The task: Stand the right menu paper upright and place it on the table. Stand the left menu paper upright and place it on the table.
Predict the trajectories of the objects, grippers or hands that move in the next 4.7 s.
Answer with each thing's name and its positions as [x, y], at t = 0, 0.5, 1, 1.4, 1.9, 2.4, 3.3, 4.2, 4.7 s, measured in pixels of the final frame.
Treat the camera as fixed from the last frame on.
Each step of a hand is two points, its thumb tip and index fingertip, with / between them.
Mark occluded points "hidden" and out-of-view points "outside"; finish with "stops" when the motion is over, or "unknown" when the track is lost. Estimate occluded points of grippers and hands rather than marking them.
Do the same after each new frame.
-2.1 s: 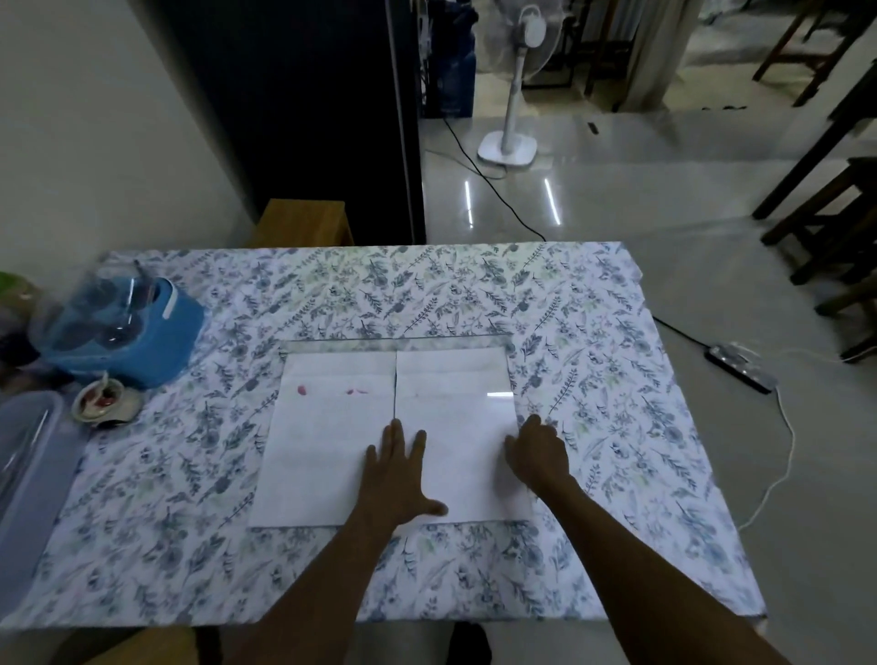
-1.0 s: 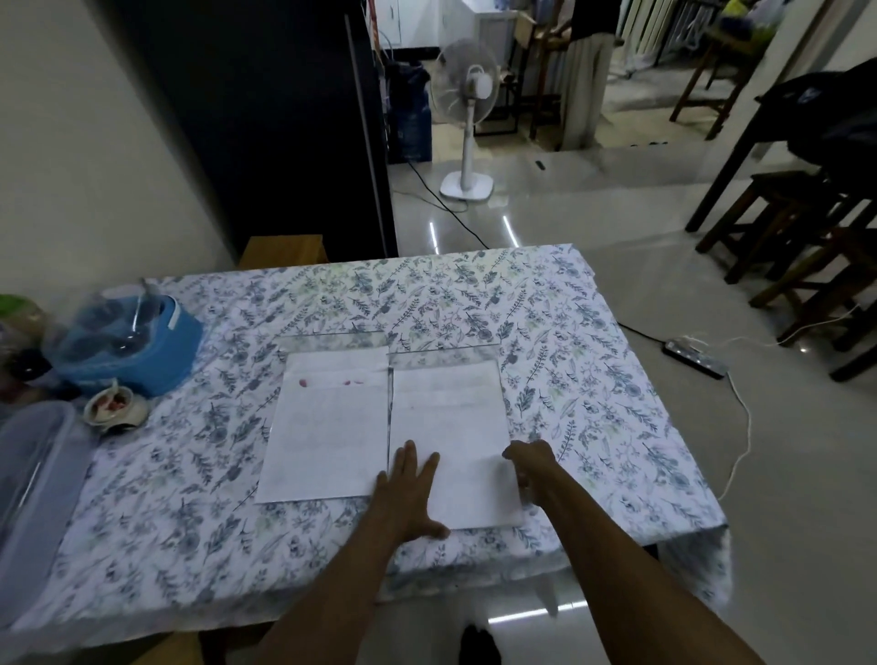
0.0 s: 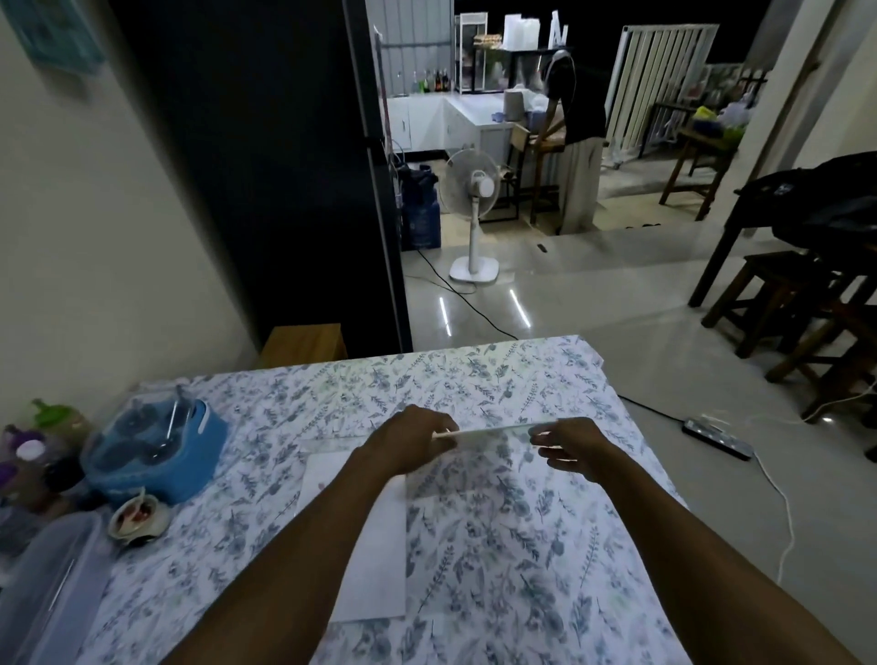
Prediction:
Thai food menu in clear stand: [491, 433] [467, 388] stops
Chinese food menu in clear stand: [359, 532] [359, 532] [359, 532] [359, 532] [359, 532] [340, 532] [286, 494] [326, 460] [323, 425]
left hand: [455, 438]/[454, 429] [448, 356]/[401, 325] [435, 363]/[394, 346] [379, 404]/[354, 393] [290, 508]/[272, 501] [279, 591]/[264, 577] [207, 508]/[205, 505] [268, 490]/[272, 492] [281, 479]/[281, 478]
right hand: [539, 430]/[533, 434] [508, 411]/[512, 406] [501, 417]/[517, 433] [475, 454]/[494, 455] [388, 523]/[405, 516] [398, 577]/[403, 581] [350, 480]/[360, 477] [367, 482]/[380, 478] [364, 468]/[381, 465]

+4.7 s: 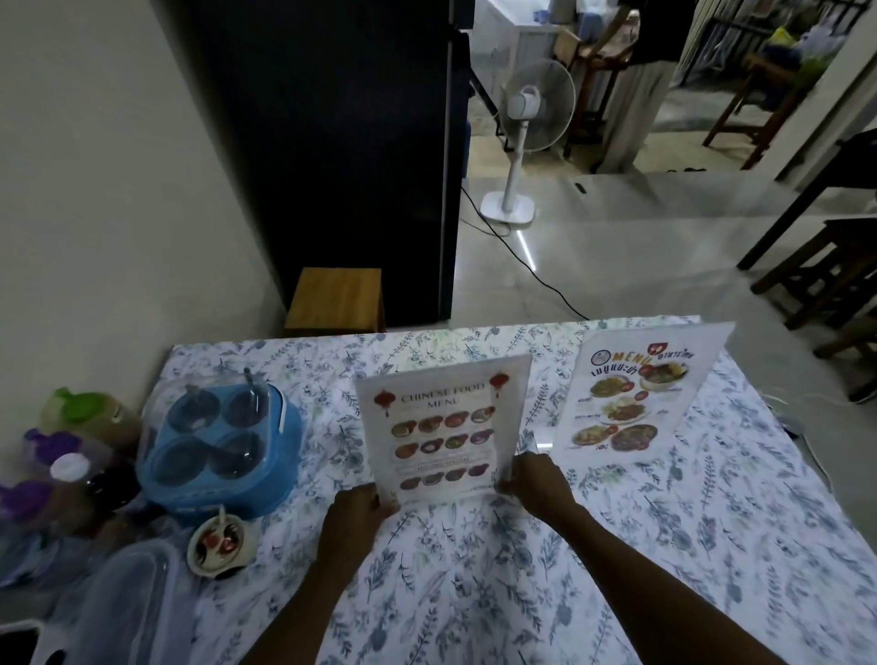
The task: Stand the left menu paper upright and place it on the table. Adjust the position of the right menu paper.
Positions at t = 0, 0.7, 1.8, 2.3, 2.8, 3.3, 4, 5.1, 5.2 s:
Thai food menu in clear stand: [634, 394] [634, 394] [634, 394] [630, 394] [654, 375] [707, 320] [695, 276] stops
Chinese food menu in clear stand: [444, 433] [439, 413] stops
left hand: [400, 501]/[395, 497] [396, 481]/[386, 488] [578, 505]/[547, 493] [577, 452]/[545, 431] [586, 418]/[581, 427] [650, 354]/[645, 361] [653, 316]/[641, 327] [673, 339]/[641, 335] [677, 350]/[644, 347]
right hand: [496, 488]/[513, 483] [490, 475]/[502, 470] [670, 504]/[675, 492] [647, 439]/[672, 423] [673, 415]/[690, 409] [728, 356]/[742, 349] [719, 319]/[731, 317] [726, 357]/[738, 348] [725, 364]/[737, 353]

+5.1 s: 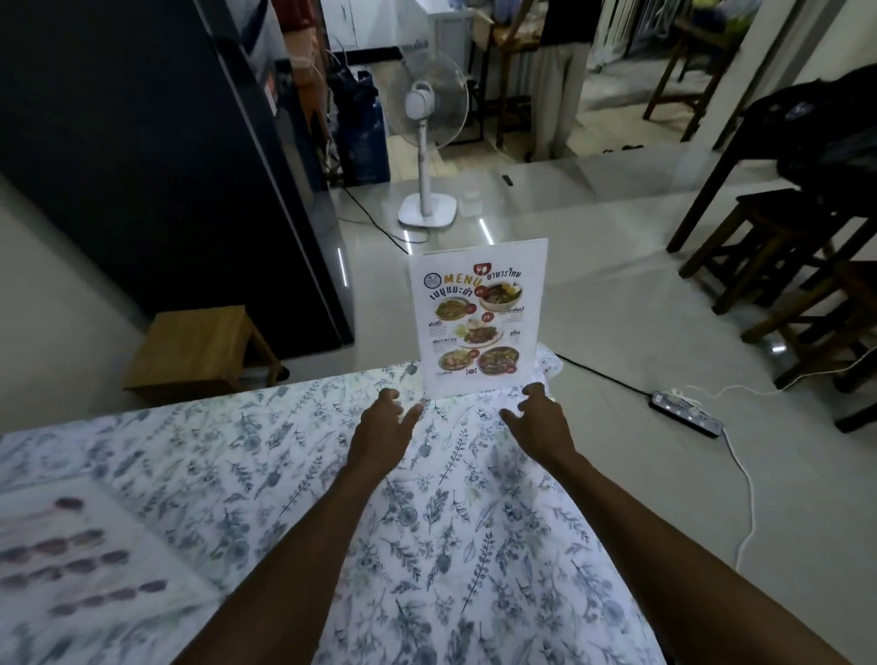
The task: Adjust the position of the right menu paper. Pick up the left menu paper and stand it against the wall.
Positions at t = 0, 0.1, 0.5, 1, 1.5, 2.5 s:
Chinese food menu in clear stand: [71, 559] [71, 559] [71, 559] [71, 559] [76, 552] outside
left hand: [418, 405]/[399, 398] [406, 425]/[388, 417] [217, 616]/[210, 587] outside outside outside
right hand: [500, 414]/[524, 396] [485, 427]/[512, 407] [326, 583]/[363, 537] outside/[163, 649] [154, 614]/[190, 561] [28, 444]/[54, 448]

